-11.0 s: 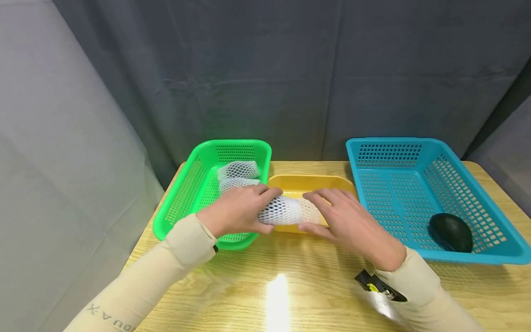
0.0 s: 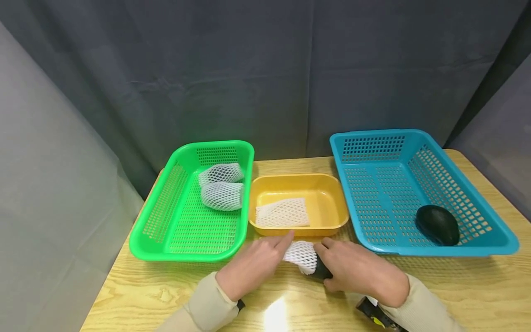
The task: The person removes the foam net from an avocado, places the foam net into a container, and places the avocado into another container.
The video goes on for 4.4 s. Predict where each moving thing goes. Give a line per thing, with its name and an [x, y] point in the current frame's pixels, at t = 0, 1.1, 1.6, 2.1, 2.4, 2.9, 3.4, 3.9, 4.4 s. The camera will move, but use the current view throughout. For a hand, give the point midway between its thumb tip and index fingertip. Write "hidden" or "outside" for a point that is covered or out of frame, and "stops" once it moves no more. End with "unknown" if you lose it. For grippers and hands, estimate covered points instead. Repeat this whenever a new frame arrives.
white foam net: [300, 255] [297, 215] [297, 201] [290, 200] [291, 201] [295, 194] [295, 203] [296, 207] [297, 211]
left hand: [293, 238] [291, 210] [290, 199] [286, 195] [286, 197] [287, 192] [284, 203] [283, 205] [288, 213]

